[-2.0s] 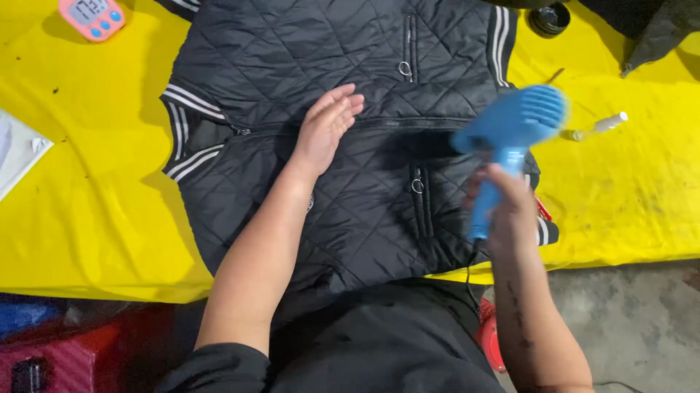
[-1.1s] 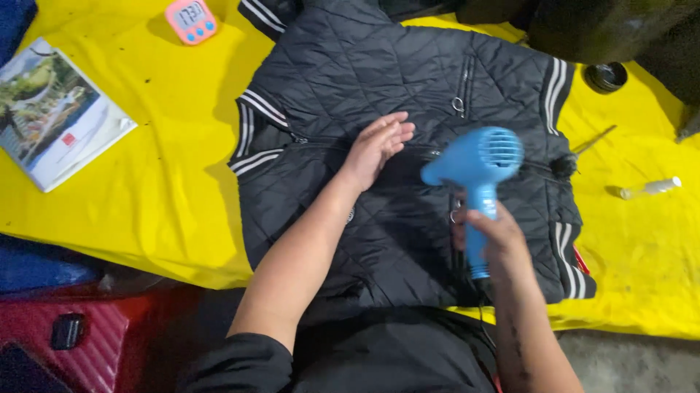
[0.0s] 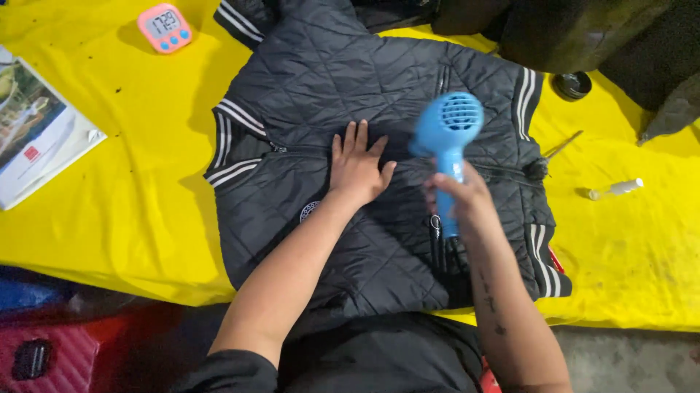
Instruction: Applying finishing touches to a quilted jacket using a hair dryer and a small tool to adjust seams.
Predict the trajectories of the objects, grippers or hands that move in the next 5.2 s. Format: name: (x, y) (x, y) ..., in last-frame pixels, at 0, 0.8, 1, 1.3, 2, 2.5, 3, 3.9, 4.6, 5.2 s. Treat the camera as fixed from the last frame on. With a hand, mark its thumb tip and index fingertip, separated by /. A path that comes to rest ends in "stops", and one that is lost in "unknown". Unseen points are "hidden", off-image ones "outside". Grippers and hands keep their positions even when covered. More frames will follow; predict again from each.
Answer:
blue hair dryer: (448, 135) (459, 165) (540, 173) (457, 181) (502, 193) (475, 195) (478, 192) (514, 148) (509, 133) (538, 149)
left hand: (395, 160)/(384, 139) (365, 138)/(361, 114) (369, 140)/(363, 114) (365, 140)/(363, 116) (379, 150)/(378, 137) stops
right hand: (429, 175)/(434, 162) (443, 208)/(444, 194) (512, 197)/(513, 189) (442, 225)/(445, 207) (481, 239)/(484, 224) (463, 245)/(461, 225) (469, 236)/(469, 221) (481, 190)/(488, 185) (471, 172)/(483, 160) (500, 183)/(513, 175)

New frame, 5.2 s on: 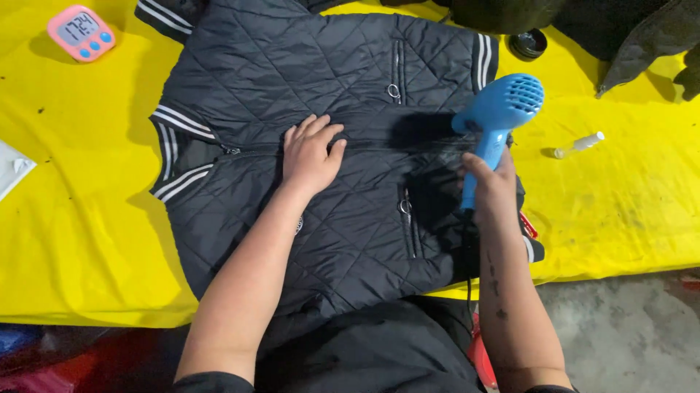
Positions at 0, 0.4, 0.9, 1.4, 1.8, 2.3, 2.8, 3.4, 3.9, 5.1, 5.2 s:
blue hair dryer: (498, 117) (422, 146) (398, 179) (479, 170) (512, 187) (518, 190) (393, 158) (331, 126) (302, 109) (485, 137) (512, 125)
left hand: (342, 140)/(341, 128) (344, 133)/(340, 124) (343, 129)/(340, 124) (349, 144)/(342, 127) (360, 161)/(345, 128) (387, 213)/(376, 165) (277, 122)/(275, 108) (218, 115)/(240, 110) (208, 117)/(233, 112) (401, 157)/(400, 135) (398, 158)/(395, 134)
right hand: (464, 156)/(477, 146) (410, 205)/(416, 182) (389, 240)/(394, 215) (454, 224)/(462, 205) (493, 242)/(497, 227) (502, 242)/(507, 224) (394, 217)/(398, 189) (346, 181)/(348, 157) (311, 166)/(313, 149) (468, 190)/(483, 167) (484, 171)/(502, 159)

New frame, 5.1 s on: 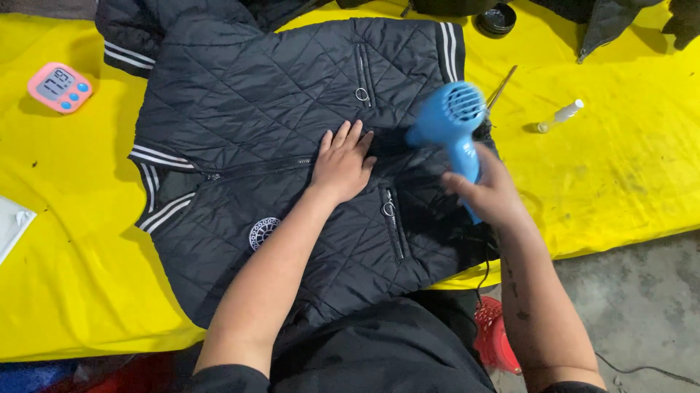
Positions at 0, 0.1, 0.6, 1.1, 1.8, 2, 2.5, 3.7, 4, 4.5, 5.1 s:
blue hair dryer: (451, 124) (477, 109) (426, 139) (481, 164) (418, 168) (412, 141) (303, 127) (371, 121) (444, 111) (465, 119) (490, 137)
left hand: (374, 157)/(371, 135) (370, 159)/(366, 135) (290, 158)/(284, 136) (283, 159)/(277, 135) (282, 159)/(275, 138) (281, 158)/(274, 138) (196, 136)/(191, 122) (270, 151)/(241, 130) (270, 149)/(242, 130) (229, 137)/(209, 119) (216, 139)/(206, 124)
right hand: (441, 181)/(455, 155) (456, 159)/(474, 144) (432, 191)/(432, 166) (484, 217)/(489, 191) (420, 231)/(428, 188) (419, 196)/(432, 158) (320, 186)/(323, 152) (376, 183)/(379, 151) (428, 167)/(446, 142) (446, 171)/(468, 148) (469, 194)/(487, 174)

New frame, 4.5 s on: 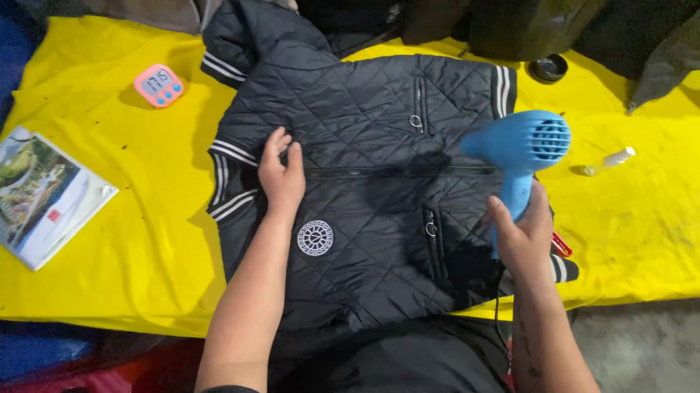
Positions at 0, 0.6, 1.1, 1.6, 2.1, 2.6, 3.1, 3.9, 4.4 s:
blue hair dryer: (521, 153) (544, 172) (543, 177) (513, 212) (469, 205) (384, 203) (356, 195) (471, 148) (476, 137)
left hand: (295, 145)/(281, 128) (286, 145)/(280, 132) (286, 145)/(282, 134) (290, 145)/(291, 139) (287, 142)/(289, 137) (289, 144)/(290, 139) (280, 141)/(285, 137) (292, 145)/(293, 140) (293, 144)/(296, 139)
right hand: (498, 198)/(520, 180) (519, 222)/(537, 206) (523, 228)/(532, 217) (520, 267)/(521, 243) (470, 260)/(482, 220) (406, 251)/(402, 218) (377, 241)/(373, 212) (465, 194)/(478, 171) (470, 184)/(485, 159)

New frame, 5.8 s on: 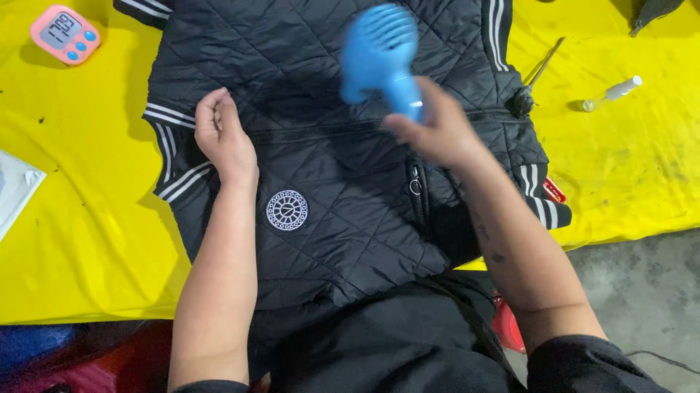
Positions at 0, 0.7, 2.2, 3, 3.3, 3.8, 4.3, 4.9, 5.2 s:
blue hair dryer: (381, 61) (458, 103) (551, 157) (543, 155) (515, 150) (430, 170) outside (640, 139) (640, 139)
left hand: (224, 98)/(223, 90) (294, 124)/(278, 102) (301, 127)/(279, 97) (301, 128)/(279, 98) (301, 128)/(280, 99) (302, 127)/(280, 100) (301, 127)/(280, 97) (406, 118)/(401, 81) (402, 126)/(397, 92)
right hand: (388, 118)/(396, 89) (459, 162)/(468, 129) (548, 228)/(560, 202) (539, 224)/(560, 199) (509, 217)/(529, 183) (437, 237)/(449, 192) (678, 154)/outside (656, 122)/outside (411, 96)/(439, 38)

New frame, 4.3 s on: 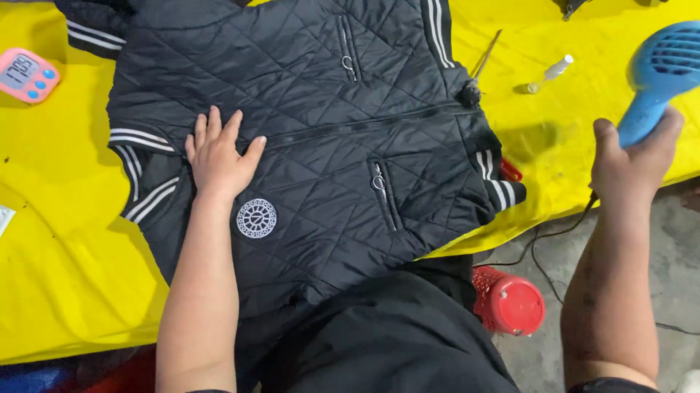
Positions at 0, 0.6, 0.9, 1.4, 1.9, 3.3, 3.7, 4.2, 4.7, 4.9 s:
blue hair dryer: (665, 72) (576, 114) stops
left hand: (261, 138)/(238, 113) (359, 119)/(351, 85) (358, 127)/(350, 96) (331, 108)/(332, 83) (337, 106)/(327, 77) (245, 58)/(267, 51) (247, 60)/(267, 52) (273, 67)/(281, 55) (352, 121)/(335, 84) (347, 118)/(335, 85)
right hand: (607, 123)/(647, 117) (584, 97)/(630, 78) (360, 98)/(378, 42) (348, 124)/(356, 75) (374, 52)/outside (306, 118)/(315, 55) (363, 76)/(390, 18) (372, 86)/(394, 50) (372, 80)/(395, 46) (364, 68)/(402, 14)

